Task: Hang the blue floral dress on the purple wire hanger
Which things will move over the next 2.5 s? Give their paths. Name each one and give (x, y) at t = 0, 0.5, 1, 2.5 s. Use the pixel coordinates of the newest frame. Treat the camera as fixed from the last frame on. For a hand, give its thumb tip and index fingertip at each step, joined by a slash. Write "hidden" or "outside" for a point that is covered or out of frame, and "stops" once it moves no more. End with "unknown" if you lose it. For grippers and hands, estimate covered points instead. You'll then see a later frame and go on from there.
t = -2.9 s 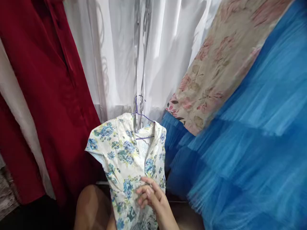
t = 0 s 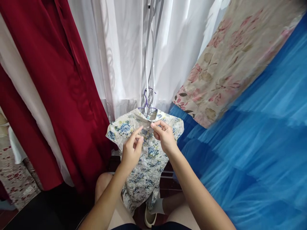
blue floral dress: (145, 158) (146, 155) (147, 154) (172, 161)
left hand: (144, 140)/(144, 129) (143, 120)/(144, 118) (113, 134)/(114, 133) (146, 161)/(143, 165)
right hand: (152, 124)/(154, 128) (153, 129)/(156, 134) (153, 147)/(157, 152) (181, 123)/(188, 128)

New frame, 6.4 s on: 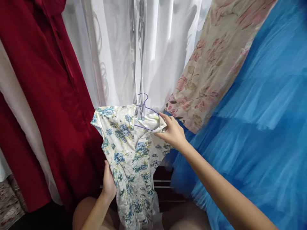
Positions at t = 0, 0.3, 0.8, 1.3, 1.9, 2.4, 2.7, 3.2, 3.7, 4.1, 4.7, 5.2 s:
blue floral dress: (132, 163) (134, 162) (140, 171) (140, 171) (139, 173) (141, 174) (141, 173) (142, 174) (145, 172) (147, 170) (143, 167) (145, 172)
right hand: (156, 132)/(159, 114) (159, 136)/(159, 116) (154, 152)/(149, 137) (154, 175)/(152, 184) (143, 173)/(145, 180) (147, 172)/(147, 175) (147, 173)/(147, 180) (150, 181)/(151, 190) (146, 186)/(149, 198) (150, 185)/(149, 197) (152, 124)/(150, 127) (149, 131)/(148, 138)

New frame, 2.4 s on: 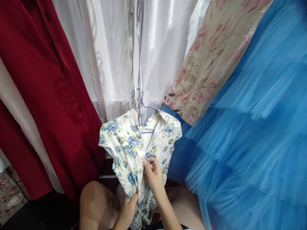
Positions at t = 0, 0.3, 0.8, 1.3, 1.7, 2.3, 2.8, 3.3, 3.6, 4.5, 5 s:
blue floral dress: (139, 163) (139, 162) (140, 163) (143, 160) (145, 159) (141, 156) (143, 160) (144, 159) (144, 159) (144, 154) (154, 156)
left hand: (138, 192)/(139, 188) (140, 191)/(141, 187) (129, 184)/(123, 177) (143, 176)/(142, 171) (144, 177)/(145, 185) (150, 181)/(153, 184) (138, 128)/(140, 118) (142, 120)/(144, 120) (144, 116)/(145, 117) (110, 124)/(110, 124) (129, 139)/(130, 140)
right hand: (145, 160)/(145, 164) (145, 162)/(145, 168) (147, 169)/(149, 177) (144, 173)/(147, 183) (148, 172)/(147, 182) (150, 114)/(148, 117) (147, 122)/(146, 129) (146, 120)/(146, 125) (147, 120)/(148, 125) (148, 143)/(151, 150) (162, 145)/(163, 152)

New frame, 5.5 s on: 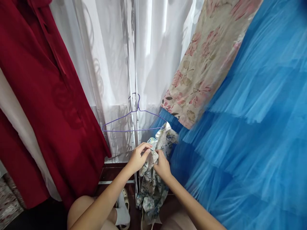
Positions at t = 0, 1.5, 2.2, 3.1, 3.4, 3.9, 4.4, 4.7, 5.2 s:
blue floral dress: (153, 171) (149, 190) (151, 192) (130, 159) (131, 158) (138, 159) (141, 160) (144, 159) (141, 163)
left hand: (150, 149)/(152, 151) (128, 205)/(133, 206) (132, 199)/(137, 199) (107, 127)/(109, 130) (114, 127)/(118, 127) (115, 128)/(117, 129) (116, 120)/(119, 118) (119, 120)/(121, 119) (112, 126)/(110, 130)
right hand: (153, 160)/(152, 155) (159, 159)/(156, 159) (158, 159)/(160, 160) (147, 132)/(150, 138) (146, 137)/(148, 141) (162, 132)/(172, 116) (165, 133)/(171, 134) (164, 119)/(153, 126) (178, 128)/(163, 129)

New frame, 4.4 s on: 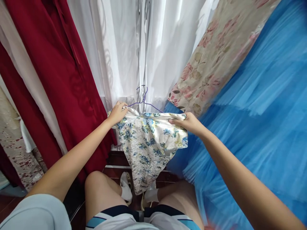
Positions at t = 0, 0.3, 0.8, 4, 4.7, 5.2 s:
blue floral dress: (148, 144) (150, 143) (147, 146) (135, 154) (138, 151) (142, 151)
left hand: (126, 109)/(128, 107) (128, 108)/(130, 109) (122, 114)/(120, 118) (123, 156)/(131, 152) (134, 159)/(129, 152) (139, 155)/(140, 157)
right hand: (171, 122)/(176, 124) (171, 109)/(160, 116) (183, 118)/(169, 119) (141, 147)/(143, 148) (143, 153)/(144, 157) (141, 131)/(140, 134)

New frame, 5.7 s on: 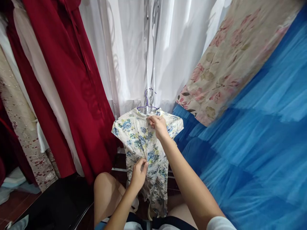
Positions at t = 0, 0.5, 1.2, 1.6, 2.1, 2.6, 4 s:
blue floral dress: (148, 153) (149, 153) (148, 146) (150, 171) (162, 171) (159, 152) (148, 145)
left hand: (147, 163)/(148, 165) (148, 118)/(148, 121) unknown
right hand: (151, 117)/(149, 120) (150, 120)/(153, 125) (149, 143)/(153, 145) (148, 162)/(147, 154) (168, 149)/(169, 150) (169, 116)/(169, 116) (182, 127)/(175, 126)

